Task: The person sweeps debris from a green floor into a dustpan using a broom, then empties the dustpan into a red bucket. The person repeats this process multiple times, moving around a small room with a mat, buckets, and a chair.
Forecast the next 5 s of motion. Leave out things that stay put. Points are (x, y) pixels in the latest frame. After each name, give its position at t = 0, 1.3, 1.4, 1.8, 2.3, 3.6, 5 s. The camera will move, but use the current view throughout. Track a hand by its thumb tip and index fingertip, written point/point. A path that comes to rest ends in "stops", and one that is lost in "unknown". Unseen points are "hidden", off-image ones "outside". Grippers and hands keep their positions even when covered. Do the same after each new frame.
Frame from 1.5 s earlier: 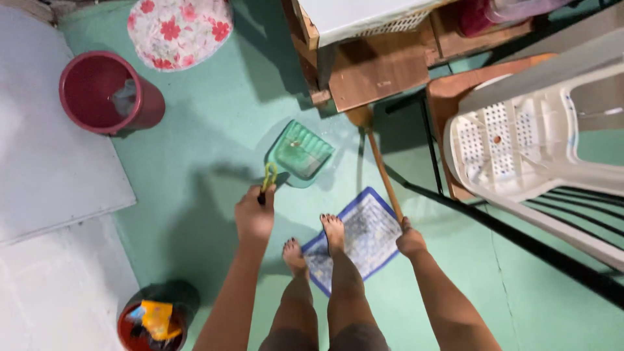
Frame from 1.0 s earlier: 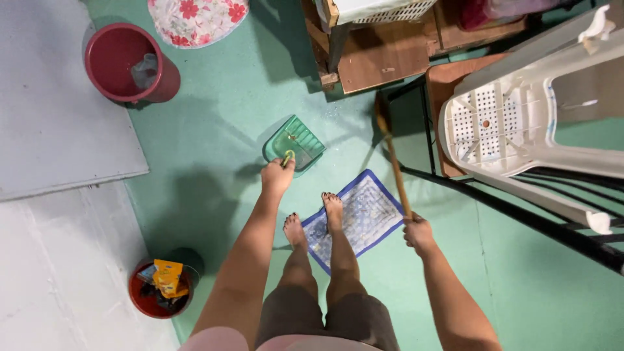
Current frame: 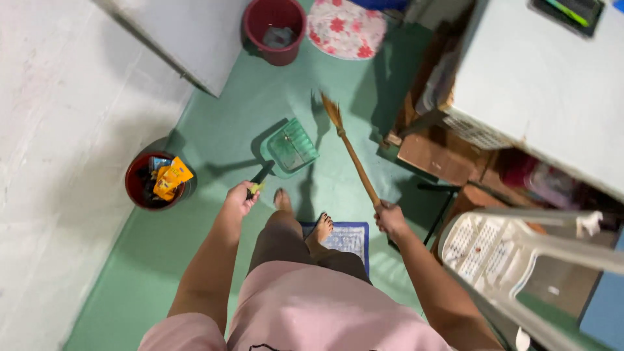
green long-handled dustpan: (290, 147) (250, 81) (244, 84) (228, 131) (223, 156) (107, 229) (101, 232)
straw broom with wooden handle: (353, 156) (312, 64) (289, 44) (269, 73) (240, 96) (129, 193) (145, 194)
left hand: (253, 181)/(256, 183) (249, 113)/(252, 114) (245, 121)/(249, 122) (234, 154)/(236, 154) (246, 189)/(249, 186) (214, 235)/(207, 246) (225, 234)/(214, 245)
right hand: (375, 204)/(372, 201) (365, 82)/(361, 82) (339, 66)/(336, 71) (308, 71)/(310, 75) (301, 79)/(299, 83) (212, 163)/(205, 160) (226, 178)/(224, 178)

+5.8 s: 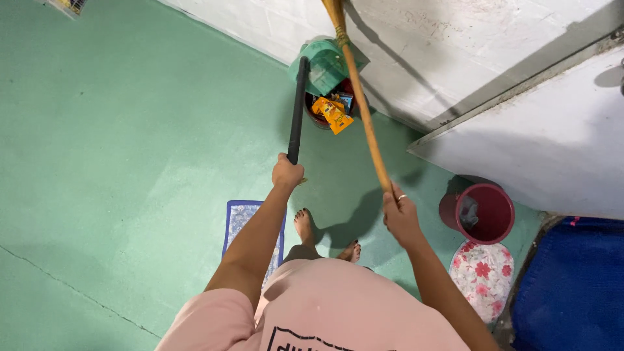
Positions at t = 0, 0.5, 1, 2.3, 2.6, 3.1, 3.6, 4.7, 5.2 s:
green long-handled dustpan: (320, 67) (314, 78) (296, 75) (299, 68) (306, 68) (304, 66) (318, 75) (314, 61) (291, 68)
straw broom with wooden handle: (361, 100) (344, 111) (337, 146) (350, 114) (340, 114) (362, 139) (348, 128) (361, 146) (338, 141)
left hand: (295, 170)/(285, 158) (302, 180)/(295, 171) (289, 172)/(280, 166) (282, 164)/(275, 157) (285, 166)/(279, 159) (279, 161)/(270, 151) (287, 161)/(280, 153) (281, 161)/(274, 149) (262, 168)/(256, 159)
right hand: (386, 195)/(386, 181) (375, 201)/(373, 190) (390, 213)/(370, 211) (403, 176)/(383, 167) (392, 168)/(372, 162) (398, 179)/(383, 174) (388, 174)/(369, 172) (386, 171)/(372, 169) (378, 181)/(360, 180)

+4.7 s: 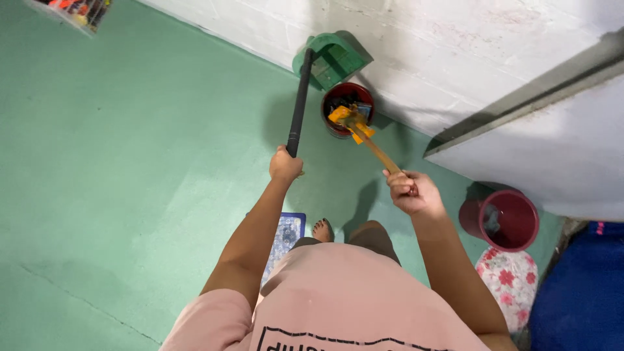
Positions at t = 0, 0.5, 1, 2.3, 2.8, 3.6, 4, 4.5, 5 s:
green long-handled dustpan: (327, 61) (303, 69) (322, 91) (315, 80) (284, 58) (285, 83) (302, 92) (306, 78) (303, 75)
straw broom with wooden handle: (375, 148) (353, 145) (340, 156) (280, 116) (266, 102) (269, 81) (279, 79) (302, 76) (319, 58)
left hand: (293, 164)/(286, 151) (274, 171)/(268, 161) (261, 167)/(259, 159) (249, 115)/(247, 110) (215, 102)/(214, 95) (246, 77)/(246, 76) (305, 71)/(303, 68) (302, 57)/(308, 44) (285, 44)/(290, 42)
right hand: (402, 173)/(387, 171) (396, 186)/(377, 185) (368, 186)/(354, 185) (298, 150)/(285, 147) (286, 147)/(272, 140) (284, 112)/(276, 113) (283, 105)/(272, 100) (314, 81)/(313, 79) (350, 43)/(342, 43)

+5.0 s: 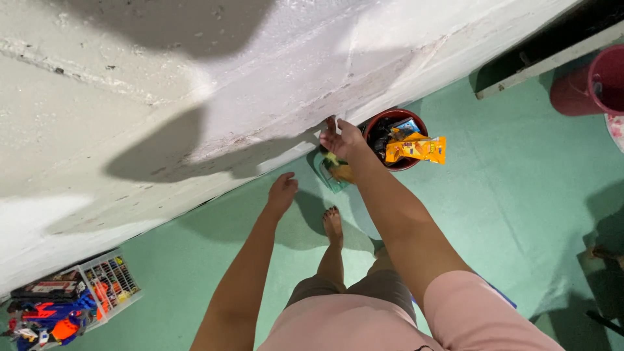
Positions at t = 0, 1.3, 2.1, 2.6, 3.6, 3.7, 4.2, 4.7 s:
straw broom with wooden handle: (336, 164) (305, 147) stops
left hand: (297, 182)/(294, 173) (393, 239)/(394, 241) outside outside outside outside outside outside
right hand: (340, 120)/(332, 126) (404, 265)/(399, 252) outside outside outside outside outside outside

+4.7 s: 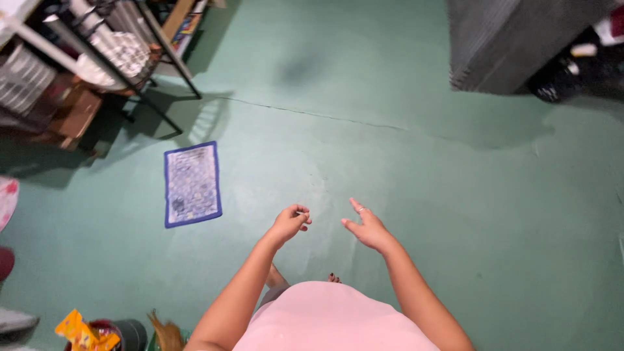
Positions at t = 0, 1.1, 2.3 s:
left hand: (307, 214)/(308, 212) (324, 195)/(317, 161) (354, 158)/(348, 128)
right hand: (342, 221)/(353, 196) (333, 185)/(342, 158) (354, 152)/(362, 123)

